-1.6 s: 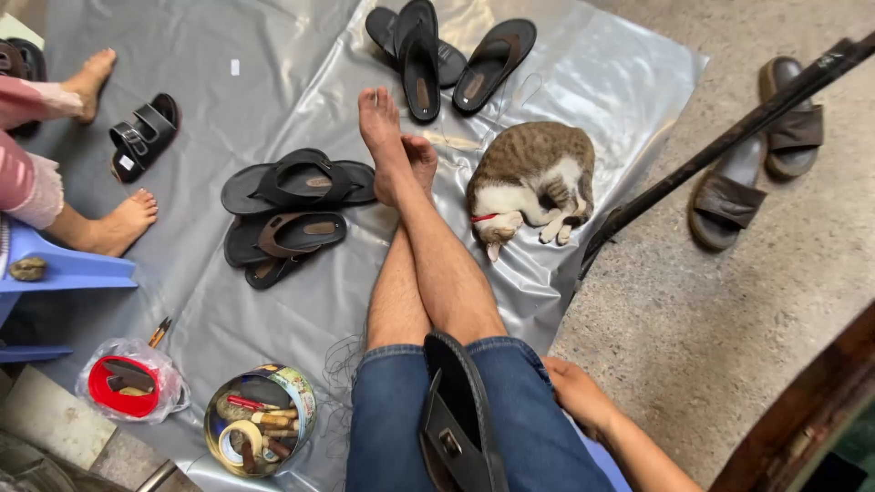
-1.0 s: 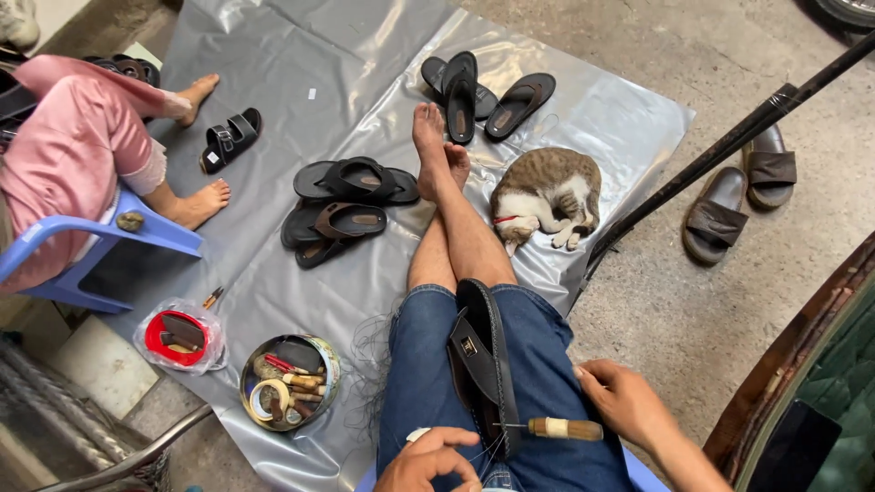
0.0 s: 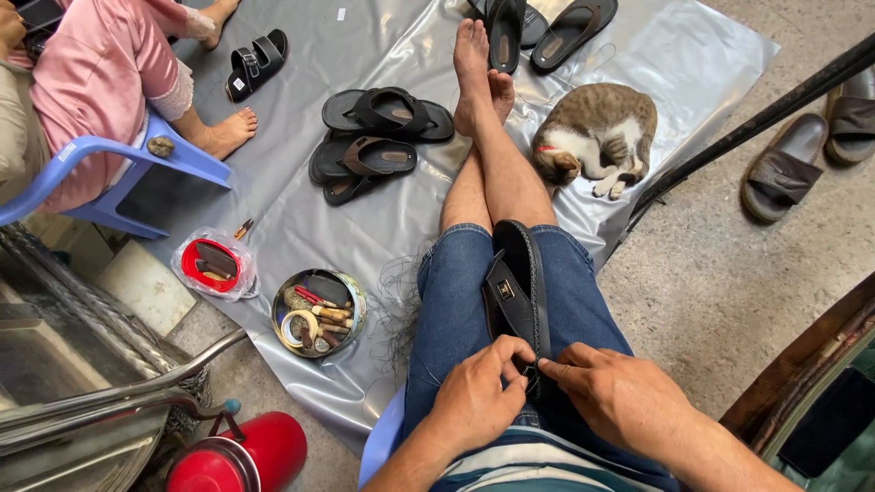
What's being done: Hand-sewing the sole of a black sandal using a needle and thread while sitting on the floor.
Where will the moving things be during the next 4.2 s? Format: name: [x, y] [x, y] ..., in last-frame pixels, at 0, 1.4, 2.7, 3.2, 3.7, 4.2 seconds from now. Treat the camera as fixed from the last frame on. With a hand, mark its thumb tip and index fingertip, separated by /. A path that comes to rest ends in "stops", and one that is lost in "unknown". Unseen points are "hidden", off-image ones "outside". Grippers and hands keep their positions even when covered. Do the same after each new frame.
wooden-handled sewing awl: [571, 374] [549, 388] [587, 360] [583, 366] [591, 372] [609, 337]
thin sewing thread: [528, 366] [510, 380] [527, 372] [531, 371] [531, 367] [493, 365]
left hand: [519, 381]/[529, 358] [515, 396]/[513, 359] [504, 395]/[513, 379] [536, 407]/[520, 355] [526, 384]/[526, 355] [262, 334]/[262, 327]
right hand: [564, 389]/[538, 362] [531, 392]/[517, 375] [564, 360]/[567, 365] [562, 370]/[553, 369] [559, 376]/[561, 384] [607, 351]/[580, 325]

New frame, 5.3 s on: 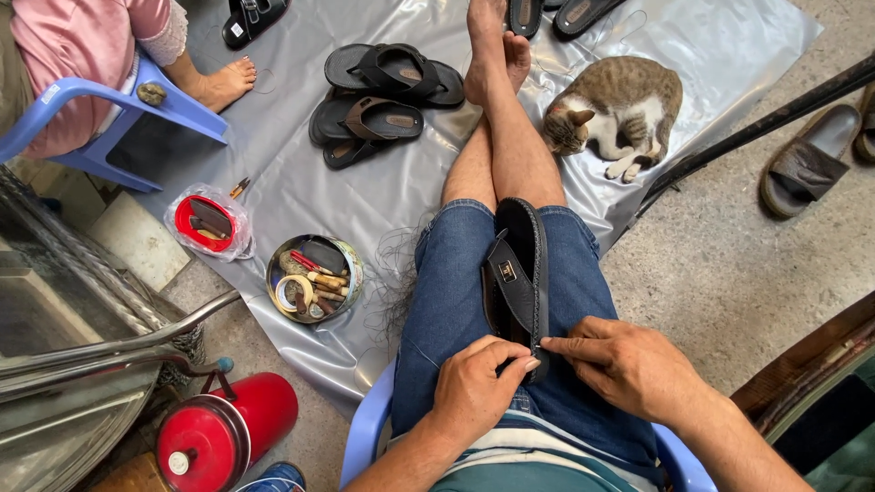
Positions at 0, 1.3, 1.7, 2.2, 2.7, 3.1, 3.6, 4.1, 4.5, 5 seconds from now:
wooden-handled sewing awl: [574, 351] [569, 350] [570, 351] [617, 353] [589, 351] [583, 361] [543, 366] [776, 322] [586, 370] [672, 337]
thin sewing thread: [533, 355] [520, 360] [525, 352] [556, 343] [541, 351] [538, 357] [514, 357] [564, 340] [532, 356] [554, 347]
left hand: [532, 360]/[529, 356] [500, 379]/[502, 384] [516, 347]/[519, 336] [524, 340]/[545, 310] [522, 365]/[526, 312] [519, 364]/[525, 313] [506, 359]/[503, 333] [494, 365]/[504, 345] [500, 377]/[512, 353] [500, 374]/[508, 352]
right hand: [574, 364]/[541, 344] [555, 362]/[538, 343] [557, 363]/[538, 345] [619, 374]/[581, 339] [558, 350]/[559, 359] [551, 355]/[561, 378] [519, 366]/[511, 351] [822, 259]/[818, 261] [556, 387]/[546, 333] [641, 330]/[639, 284]

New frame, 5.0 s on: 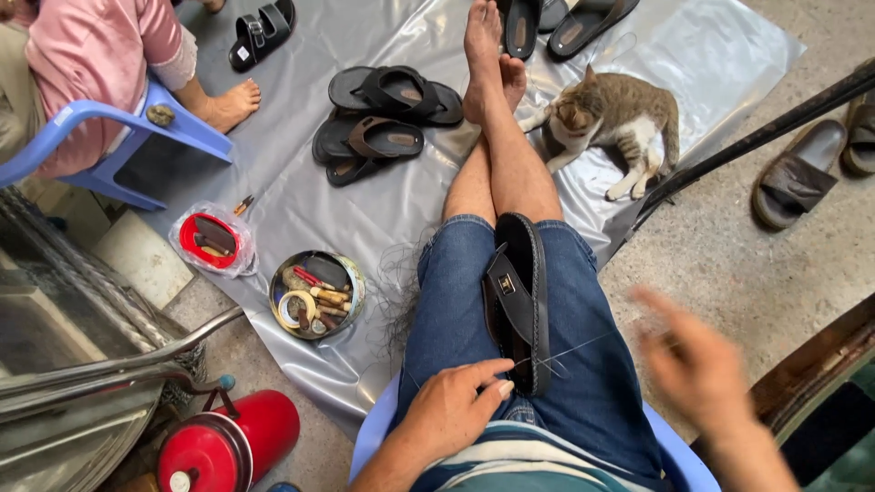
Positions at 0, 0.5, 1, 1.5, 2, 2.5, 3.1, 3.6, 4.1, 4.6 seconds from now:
wooden-handled sewing awl: [673, 347] [572, 355] [584, 360] [581, 369] [587, 396] [602, 369] [578, 359] [575, 361] [576, 357] [570, 360]
thin sewing thread: [558, 358] [529, 360] [530, 367] [536, 361] [536, 379] [491, 358] [537, 360] stops
left hand: [506, 385]/[513, 364] [502, 390]/[519, 373] [490, 454]/[504, 467] [514, 365]/[524, 357] [526, 381]/[532, 385] [256, 333]/[230, 319] [530, 368]/[527, 361] [537, 366]/[536, 361] [539, 366]/[538, 360] [530, 366]/[532, 359]
right hand: [642, 341]/[639, 296] [546, 349]/[550, 348] [557, 357]/[558, 363] [552, 364]/[550, 362] [545, 402]/[535, 394] [592, 380]/[566, 353] [576, 369]/[546, 352] [573, 372]/[548, 350] [569, 365]/[551, 351] [555, 365]/[546, 351]

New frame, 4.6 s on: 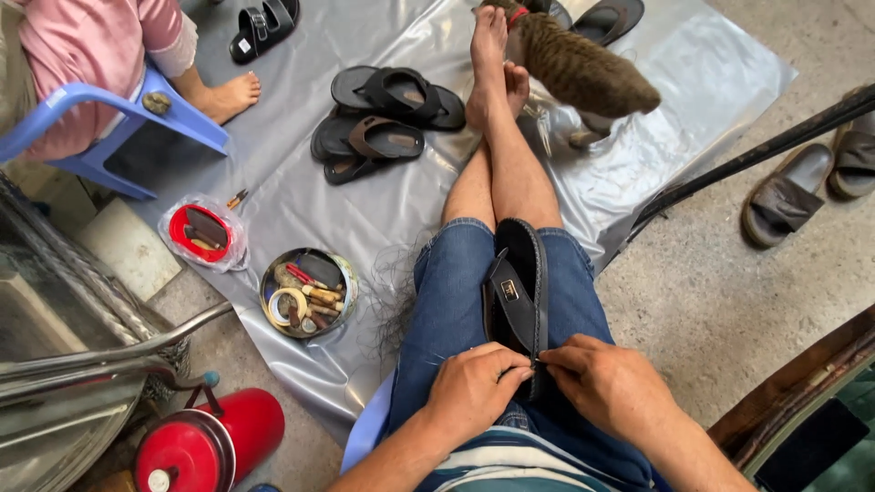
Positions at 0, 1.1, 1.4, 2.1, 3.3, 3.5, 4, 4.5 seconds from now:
wooden-handled sewing awl: [566, 366] [577, 373] [614, 383] [581, 382] [815, 351] [599, 358] [586, 364] [580, 363]
thin sewing thread: [533, 365] [532, 361] [553, 362] [539, 376] [544, 356] [537, 357] [537, 368] [534, 358]
left hand: [528, 370]/[530, 364] [516, 357]/[547, 332] [518, 358]/[544, 334] [527, 376]/[544, 332] [501, 371]/[507, 358] [502, 382]/[511, 368] [511, 399]/[522, 411] [512, 367]/[522, 357]
right hand: [552, 370]/[543, 356] [578, 394]/[544, 357] [588, 391]/[573, 348] [550, 379]/[546, 390] [858, 305]/[847, 276] [573, 362]/[564, 329] [560, 360]/[561, 363] [555, 359]/[547, 355]

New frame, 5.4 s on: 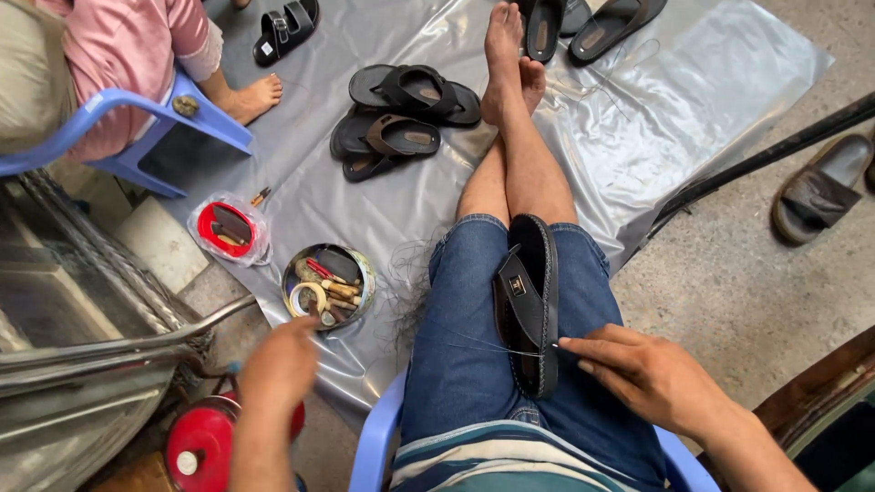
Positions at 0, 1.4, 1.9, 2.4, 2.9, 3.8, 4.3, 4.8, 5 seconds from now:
wooden-handled sewing awl: [596, 355] [579, 353] [577, 354] [577, 355] [624, 368] [591, 349] [550, 356] [836, 313] [605, 355]
thin sewing thread: [503, 350] [549, 358] [532, 358] [541, 352] [567, 353] [528, 357] [520, 351] [566, 343] [546, 349]
left hand: [302, 340]/[316, 322] [549, 362]/[546, 357] [504, 377]/[509, 380] [526, 361]/[531, 342] [534, 348]/[552, 323] [510, 378]/[520, 337] [514, 353]/[513, 324] [501, 362]/[510, 345] [496, 373]/[512, 358]
right hand: [588, 368]/[557, 342] [572, 358]/[558, 342] [562, 362]/[552, 346] [560, 363]/[551, 345] [598, 374]/[582, 341] [559, 350]/[564, 373] [529, 362]/[522, 354] [829, 281]/[821, 276] [582, 348]/[582, 324]

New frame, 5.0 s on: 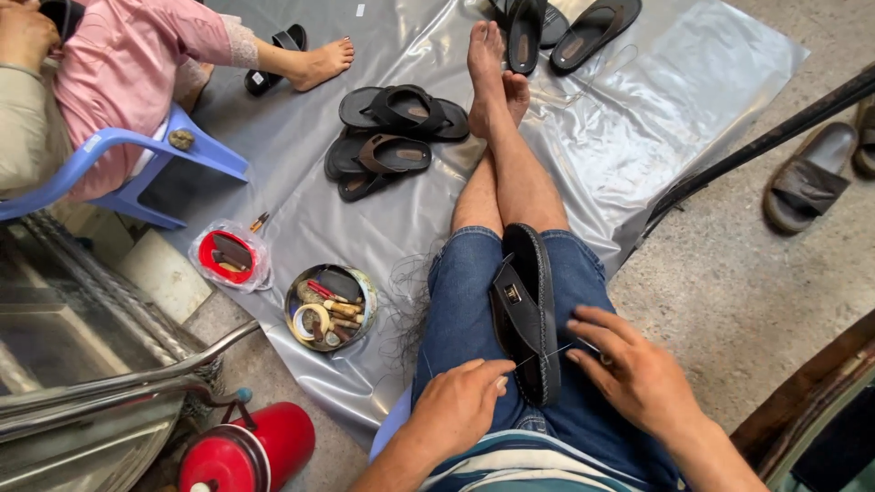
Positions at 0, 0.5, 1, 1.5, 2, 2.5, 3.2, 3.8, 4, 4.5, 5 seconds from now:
black thong sandal with gold emblem: [526, 312] [526, 312] [526, 312] [517, 334] [538, 372] [539, 389] [509, 338] [529, 326] [534, 321] [532, 335] [532, 335]
wooden-handled sewing awl: [604, 358] [594, 358] [591, 359] outside outside outside [554, 426] [568, 424] [581, 409] [648, 420] [751, 381]
thin sewing thread: [547, 355] [532, 367] [541, 353] [570, 364] [612, 423] [620, 445] [612, 390] [629, 396] [628, 379] [517, 393] [520, 393]
black smartphone: hidden hidden hidden [837, 428] [857, 432] [867, 445] [872, 464] stops
left hand: [498, 383]/[514, 366] [464, 380]/[491, 389] [520, 367]/[533, 348] [506, 341]/[503, 328] [535, 395]/[529, 417] [539, 412]/[531, 435] [512, 379]/[516, 394] [530, 364]/[527, 386] [540, 357]/[536, 378] [388, 400]/[388, 424] [428, 395]/[429, 368]
right hand: [582, 353]/[580, 329] [567, 354]/[560, 355] [564, 361]/[557, 353] [851, 429]/outside [814, 409]/outside [829, 430]/outside [534, 431]/[546, 367] [549, 422]/[562, 356] [558, 409]/[569, 340] [615, 414]/[599, 409] [704, 380]/[701, 342]

